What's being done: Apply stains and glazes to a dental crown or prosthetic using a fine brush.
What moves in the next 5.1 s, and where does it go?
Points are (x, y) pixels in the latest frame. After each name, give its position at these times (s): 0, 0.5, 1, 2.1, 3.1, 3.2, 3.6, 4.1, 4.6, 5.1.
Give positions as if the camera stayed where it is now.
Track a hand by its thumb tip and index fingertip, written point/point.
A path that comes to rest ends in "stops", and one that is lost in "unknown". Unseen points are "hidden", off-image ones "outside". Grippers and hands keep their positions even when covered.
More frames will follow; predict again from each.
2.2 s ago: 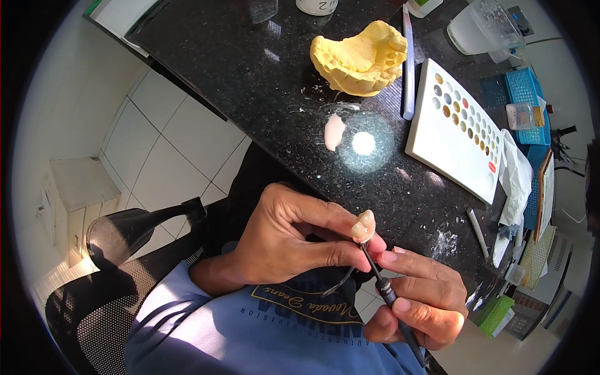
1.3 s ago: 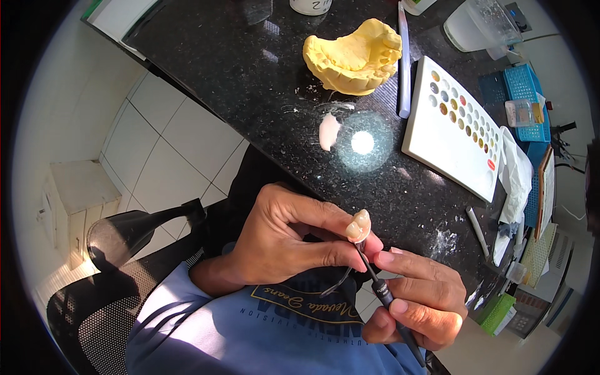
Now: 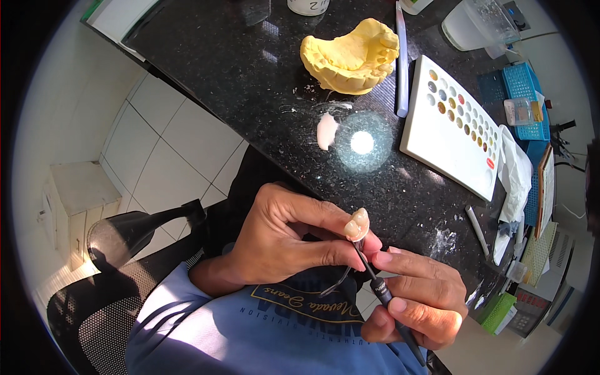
fine black brush: (385, 296) (389, 297) (387, 297) (390, 297) (386, 297) (387, 297) (388, 295) (391, 295) (388, 296) (470, 300)
dental crown clamped in metal forceps: hidden (357, 228) (358, 229) (358, 229) (358, 229) (358, 229) (357, 229) (357, 228) (357, 230) (340, 226)
right hand: (371, 304)/(394, 301) (373, 304)/(401, 303) (372, 305)/(398, 302) (376, 305)/(401, 302) (373, 304)/(395, 301) (373, 304)/(400, 300) (376, 304)/(398, 298) (377, 306)/(403, 299) (375, 305)/(398, 302) (418, 315)/(471, 282)

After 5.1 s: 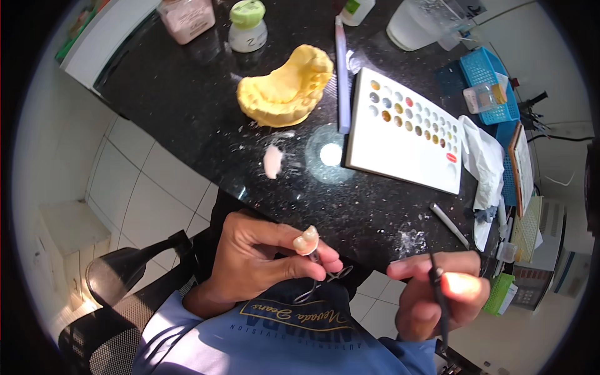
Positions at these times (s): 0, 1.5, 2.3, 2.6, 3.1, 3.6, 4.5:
fine black brush: (440, 296) (474, 96) (415, 290) (408, 292) (402, 290) stops
dental crown clamped in metal forceps: (307, 243) (321, 271) (348, 250) stops
left hand: (320, 273)/(322, 252) (295, 272)/(295, 256) (310, 254)/(318, 239) stops
right hand: (390, 315)/(436, 280) (448, 98)/(441, 100) (405, 297)/(420, 280) (388, 297)/(406, 284) (382, 315)/(401, 285) (383, 317)/(401, 284) (385, 306)/(407, 292)

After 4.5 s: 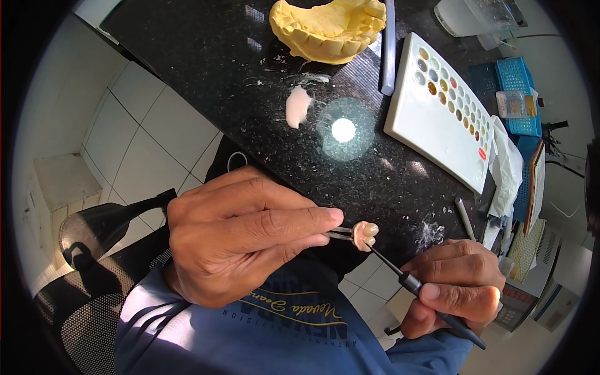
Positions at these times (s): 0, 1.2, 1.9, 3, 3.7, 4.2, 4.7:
fine black brush: (422, 292) (417, 288) (419, 287) (552, 176) (522, 99) (518, 100) (529, 241)
dental crown clamped in metal forceps: (363, 235) (362, 237) hidden (336, 222) (299, 247) (300, 248) (305, 204)
right hand: (400, 307)/(427, 293) (396, 303)/(424, 289) (399, 303)/(425, 287) (545, 158)/(536, 144) (489, 85)/(487, 91) (487, 88)/(485, 93) (530, 255)/(536, 232)

